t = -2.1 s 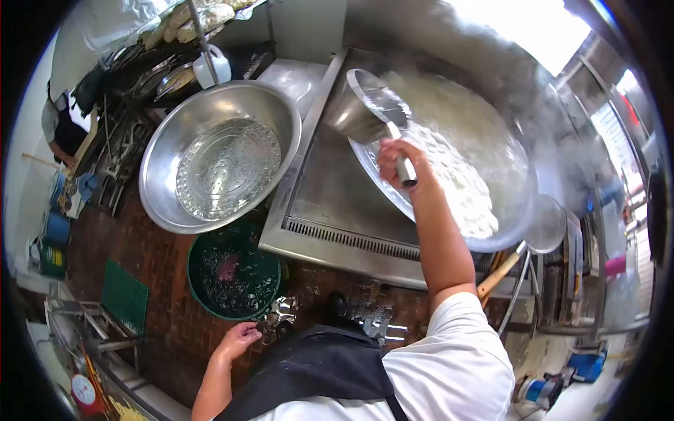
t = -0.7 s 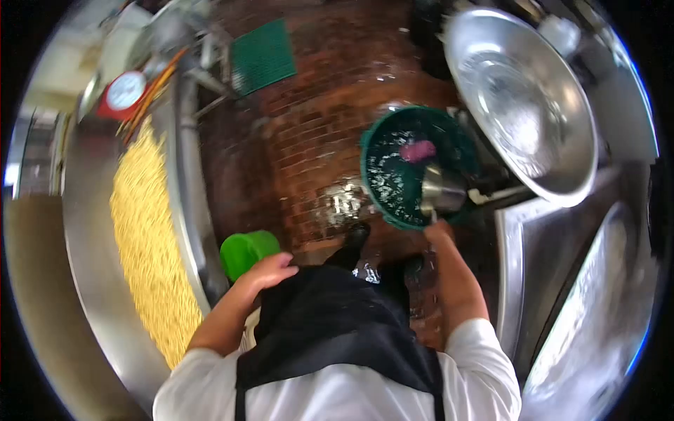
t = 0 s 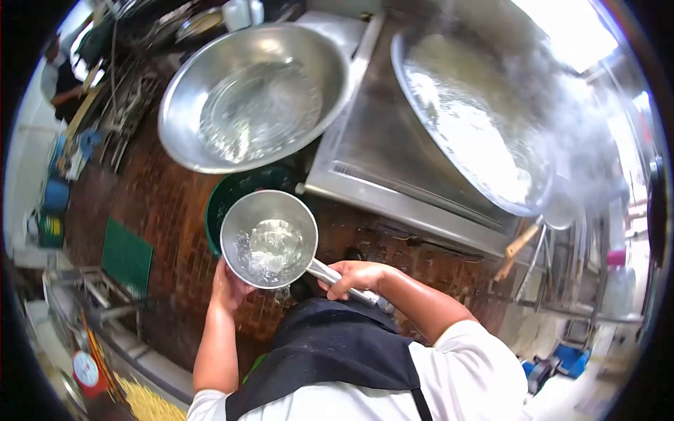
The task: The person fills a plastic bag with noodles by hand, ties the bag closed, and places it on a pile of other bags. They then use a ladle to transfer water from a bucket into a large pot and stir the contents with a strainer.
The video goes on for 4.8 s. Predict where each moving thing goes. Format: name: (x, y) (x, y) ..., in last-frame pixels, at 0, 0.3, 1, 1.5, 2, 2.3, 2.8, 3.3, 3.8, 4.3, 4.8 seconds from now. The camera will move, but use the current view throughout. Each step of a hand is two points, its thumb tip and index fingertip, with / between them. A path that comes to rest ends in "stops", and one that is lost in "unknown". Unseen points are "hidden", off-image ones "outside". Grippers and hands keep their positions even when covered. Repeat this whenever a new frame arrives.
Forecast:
steel ladle with deep cup: (270, 240) (359, 153) (425, 113) (367, 106) (333, 115) (339, 112) (336, 103) (191, 216) (275, 223) (266, 231) (393, 136)
left hand: (227, 254)/(246, 251) (336, 171)/(342, 159) (374, 130)/(386, 129) (408, 154)/(409, 150) (377, 145)/(370, 135) (379, 145)/(374, 137) (370, 134)/(358, 126) (251, 222)/(250, 212) (234, 330)/(234, 328) (218, 255)/(231, 252) (346, 143)/(357, 141)
right hand: (331, 299)/(329, 289) (400, 246)/(402, 234) (437, 185)/(436, 180) (410, 149)/(403, 147) (367, 124)/(363, 126) (368, 122)/(361, 122) (361, 118)/(352, 114) (269, 255)/(264, 251) (291, 256)/(297, 251) (321, 281)/(321, 275) (421, 217)/(422, 205)

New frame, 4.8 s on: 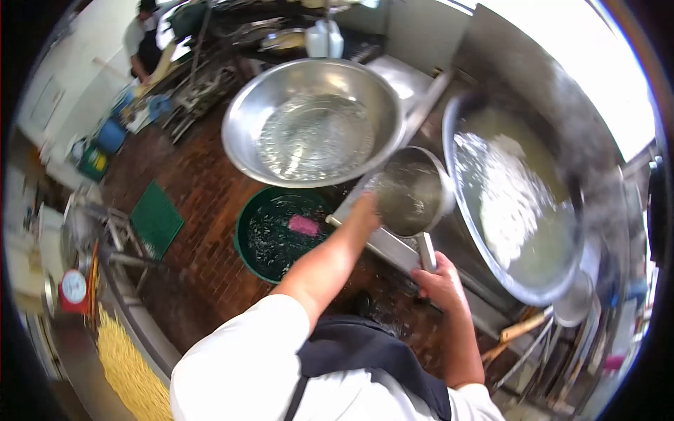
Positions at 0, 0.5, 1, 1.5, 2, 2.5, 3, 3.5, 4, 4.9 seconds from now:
steel ladle with deep cup: (411, 193) (420, 178) (396, 200) (370, 222) (371, 216) (370, 216) (365, 220) (360, 221) (359, 221) (366, 214)
mesh strainer with wooden handle: (572, 300) (572, 300) (572, 300) (572, 300) (574, 298) (593, 254) (505, 201) (470, 170) (444, 181) (579, 172)
left hand: (377, 190)/(387, 190) (428, 240)/(426, 233) (388, 252)/(382, 246) (347, 265)/(345, 265) (345, 255)/(358, 256) (333, 271)/(347, 270) stops
right hand: (414, 271)/(420, 262) (423, 244)/(418, 248) (407, 214)/(402, 212) (509, 323)/(523, 329) (519, 333)/(517, 335) (534, 330)/(540, 330) (504, 317)/(508, 313) (432, 345)/(441, 339) (435, 348)/(439, 350) (562, 228)/(563, 232)

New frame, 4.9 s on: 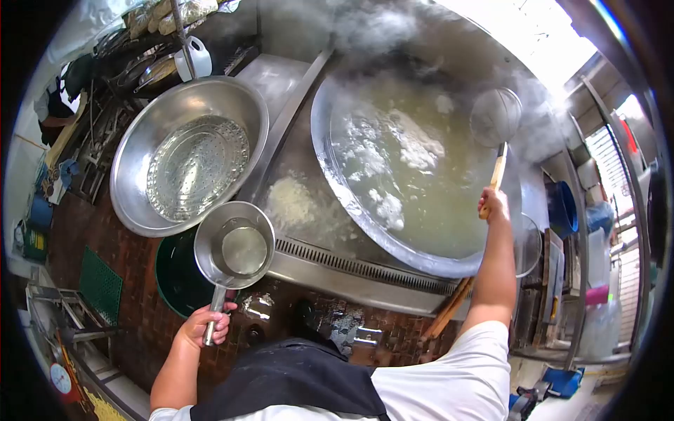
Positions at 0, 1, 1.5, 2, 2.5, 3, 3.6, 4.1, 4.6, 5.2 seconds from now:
steel ladle with deep cup: (234, 246) (235, 246) (228, 252) (220, 257) (227, 256) (226, 254) (229, 251) (234, 247) stops
mesh strainer with wooden handle: (496, 118) (418, 147) (330, 173) (278, 221) (402, 187) (432, 240) (361, 163) (428, 123) (436, 103) (381, 101)
right hand: (483, 188)/(485, 191) (455, 256)/(455, 252) (370, 361)/(381, 340) (343, 381)/(356, 366) (379, 371)/(389, 362) (436, 342)/(436, 341) (423, 231)/(396, 234) (466, 161)/(449, 162) (441, 145)/(441, 147) (427, 196)/(416, 188)

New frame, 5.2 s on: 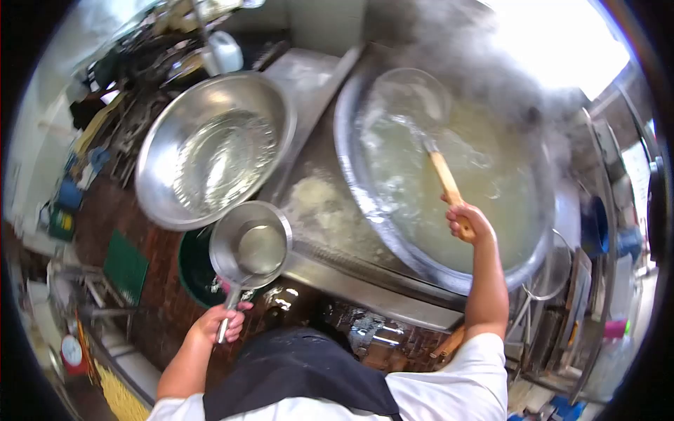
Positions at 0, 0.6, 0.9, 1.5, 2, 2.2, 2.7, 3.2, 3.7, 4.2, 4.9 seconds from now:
steel ladle with deep cup: (251, 246) (242, 251) (236, 254) (156, 198) (204, 178) (222, 172) (218, 165) (239, 152) (185, 182) (157, 283) (161, 309)
mesh strainer with wooden handle: (410, 102) (416, 186) (396, 180) (308, 227) (300, 231) (302, 231) (303, 230) (297, 229) (417, 264) (572, 289) (551, 278)
left hand: (232, 313)/(249, 306) (224, 312)/(240, 307) (222, 315)/(231, 306) (155, 278)/(168, 262) (194, 233)/(203, 218) (211, 226)/(218, 213) (198, 217)/(200, 207) (193, 209)/(200, 182) (174, 264)/(181, 248) (179, 345)/(179, 333) (180, 361)/(181, 352)
right hand: (454, 209)/(444, 198) (410, 344)/(412, 324) (340, 338)/(351, 322) outside/(340, 394) outside/(351, 403) outside/(354, 400) outside/(355, 399) outside/(357, 404) outside (489, 352)/(491, 353) (475, 325)/(483, 329)

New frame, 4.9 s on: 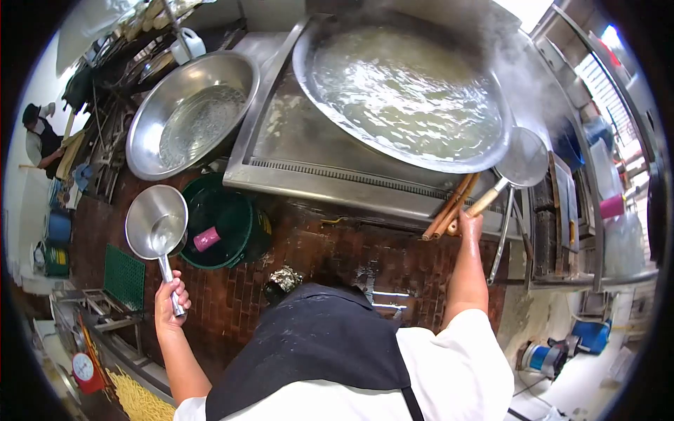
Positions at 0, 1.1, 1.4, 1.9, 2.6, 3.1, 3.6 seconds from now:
steel ladle with deep cup: (157, 223) (192, 235) (216, 222) (207, 233) (234, 61) (299, 29) (272, 64)
left hand: (175, 281)/(176, 274) (172, 323)/(178, 325) (201, 356)/(208, 359) (212, 346)/(216, 353) (222, 257)/(220, 256) (240, 116)/(249, 128) (270, 101)/(271, 105)
right hand: (461, 209)/(471, 215) (208, 249)/(212, 247) (237, 228)/(234, 221) (228, 245)/(231, 242) (261, 86)/(264, 86) (318, 48)/(326, 50) (298, 89)/(301, 88)

